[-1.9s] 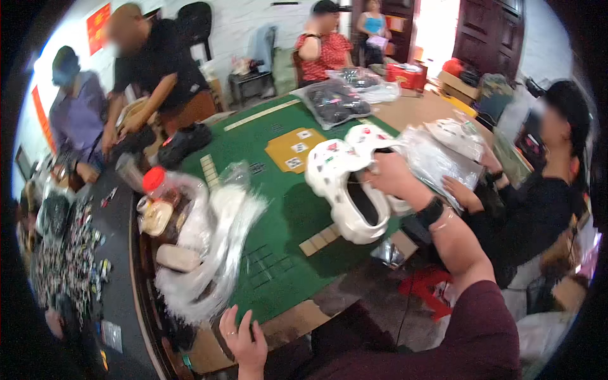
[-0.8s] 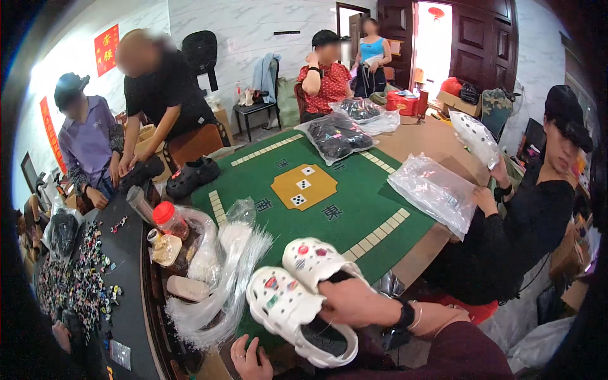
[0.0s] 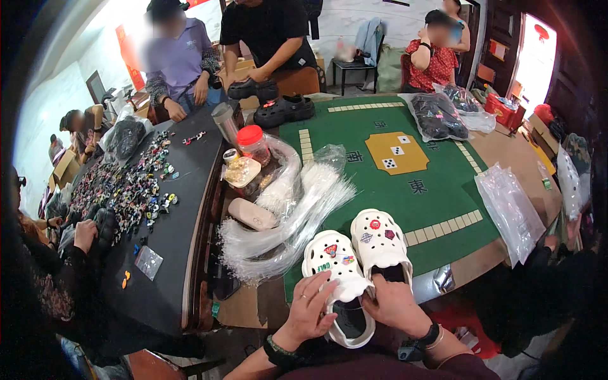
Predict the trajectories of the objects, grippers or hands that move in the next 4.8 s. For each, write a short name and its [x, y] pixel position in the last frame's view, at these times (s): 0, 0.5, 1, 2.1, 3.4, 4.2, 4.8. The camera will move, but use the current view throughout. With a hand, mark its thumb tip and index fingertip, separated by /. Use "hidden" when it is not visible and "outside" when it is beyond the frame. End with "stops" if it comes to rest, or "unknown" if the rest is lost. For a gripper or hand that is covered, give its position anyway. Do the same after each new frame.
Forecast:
right hand: [362, 298]/[376, 286] [350, 297]/[369, 282] [350, 297]/[368, 283] [349, 297]/[367, 282] [349, 295]/[361, 278] [362, 301]/[379, 296] [350, 329]/[346, 322]

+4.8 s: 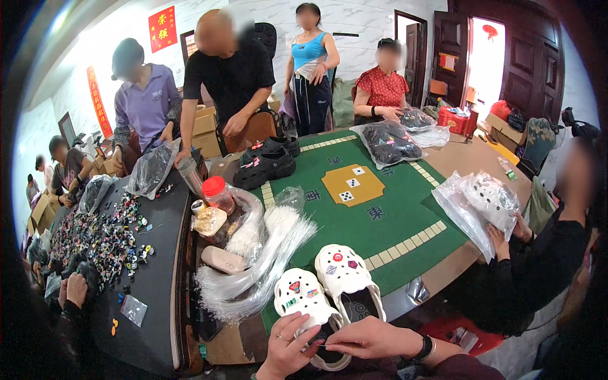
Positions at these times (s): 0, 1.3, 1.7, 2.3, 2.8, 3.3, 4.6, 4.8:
left hand: [313, 335]/[314, 325] [309, 341]/[309, 334] [314, 343]/[315, 336] [309, 340]/[310, 334] [314, 341]/[317, 334] [316, 343]/[323, 337] [307, 342]/[316, 333] [310, 341]/[319, 333]
right hand: [334, 349]/[329, 344] [349, 332]/[342, 322] [326, 362]/[320, 352] [347, 352]/[340, 347] [350, 345]/[344, 327] [342, 352]/[338, 342] [365, 307]/[370, 298] [361, 316]/[368, 307]

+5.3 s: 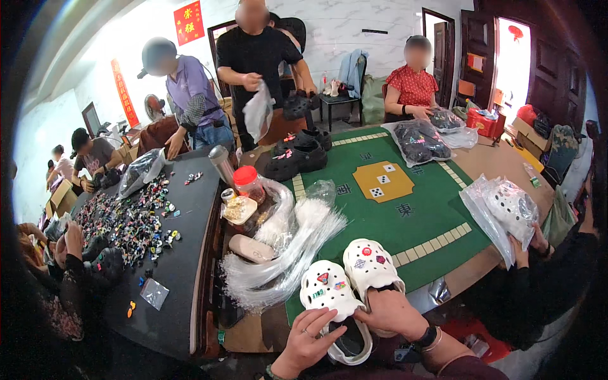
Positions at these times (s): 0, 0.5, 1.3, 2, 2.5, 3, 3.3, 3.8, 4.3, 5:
pair of white clogs with charms: [351, 290] [354, 289] [442, 205] [455, 182] [451, 185] stops
black clog with pink butterfly charm: [295, 162] [295, 162] [295, 162] [295, 162] [295, 162] [295, 162] [295, 162] [301, 164] [301, 164] [320, 148]
left hand: [332, 337]/[344, 328] [342, 336]/[349, 326] [312, 321]/[313, 310] [308, 322]/[308, 310] [308, 321]/[308, 309] [307, 322]/[308, 311] stops
right hand: [351, 312]/[373, 300] [366, 308]/[377, 297] [454, 200]/[455, 193] [459, 186]/[465, 185] [441, 177]/[442, 172] [353, 173]/[352, 166] [319, 171]/[315, 165] [323, 167]/[321, 163] [309, 177]/[312, 166] [323, 156]/[333, 152]

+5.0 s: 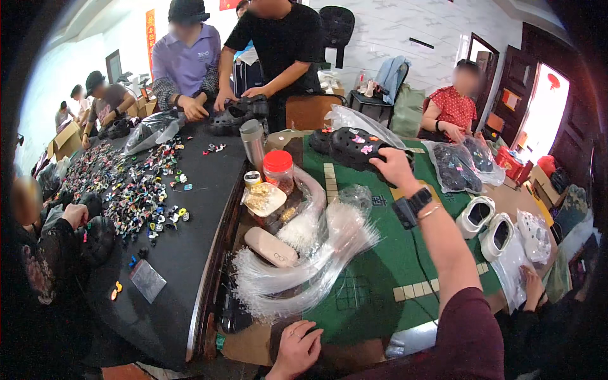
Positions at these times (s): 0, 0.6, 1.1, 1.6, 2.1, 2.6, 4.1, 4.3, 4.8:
black clog with pink butterfly charm: [368, 151] [393, 271] stops
clear plastic bag: [366, 123] [366, 123] [366, 123] [366, 123] [369, 140] [470, 181] [476, 195] stops
left hand: [318, 337]/[320, 329] [315, 339]/[319, 331] [270, 339]/[273, 329] [270, 339]/[270, 328] [266, 340]/[270, 330] [270, 338]/[271, 328] [262, 340]/[266, 329] [265, 338]/[268, 328] [261, 349]/[265, 337]
right hand: [371, 161]/[381, 159] [410, 283]/[421, 275] [454, 136]/[456, 130] [402, 165]/[397, 155] [398, 173]/[406, 160] [497, 181]/[501, 176] [431, 111]/[429, 104] [395, 134]/[392, 127] [367, 156]/[365, 150]

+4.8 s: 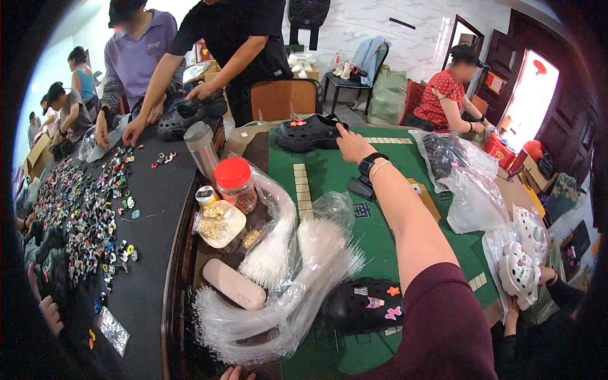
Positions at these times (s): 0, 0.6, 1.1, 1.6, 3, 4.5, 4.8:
black clog with pink butterfly charm: [366, 305] [366, 305] [366, 305] [366, 305] [366, 305] [366, 305] [386, 300]
black clog with orange and red charms: [311, 134] [311, 134] [311, 134] [311, 134] [316, 132] [326, 370] [327, 373]
left hand: outside/[245, 376] [154, 378]/[145, 360] outside/[248, 373] [252, 317]/[264, 300] [333, 144]/[330, 131] outside outside/[370, 375]
right hand: [346, 152]/[344, 144] [348, 155]/[344, 146] [360, 160]/[348, 143] [430, 236]/[424, 212] [448, 322]/[446, 299] [446, 302]/[449, 281] [427, 314]/[429, 300]

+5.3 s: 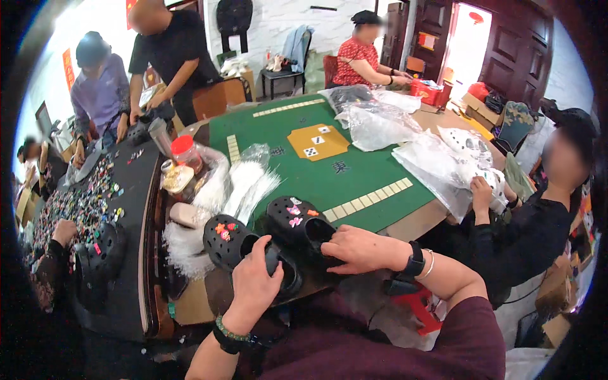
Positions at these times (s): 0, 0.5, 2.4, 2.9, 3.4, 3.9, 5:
black clog with pink butterfly charm: [303, 225] [324, 193] [307, 225] [306, 222] [307, 222] [307, 222] [311, 229]
black clog with orange and red charms: [247, 254] [251, 212] [262, 246] [263, 246] [263, 248] [261, 248] [268, 242]
thin clear plastic tie: hidden hidden hidden [205, 252] [127, 241] [111, 296] [320, 276]
left hand: [278, 266]/[272, 242] [282, 256]/[287, 231] [221, 271]/[216, 267] [205, 260]/[204, 261] [131, 247]/[120, 237] [97, 311]/[81, 306] [213, 304]/[216, 296]
right hand: [331, 271]/[332, 256] [334, 220]/[348, 208] [293, 254]/[293, 241] [298, 253]/[296, 239] [298, 253]/[296, 239] [294, 259]/[295, 242] [437, 204]/[416, 215]

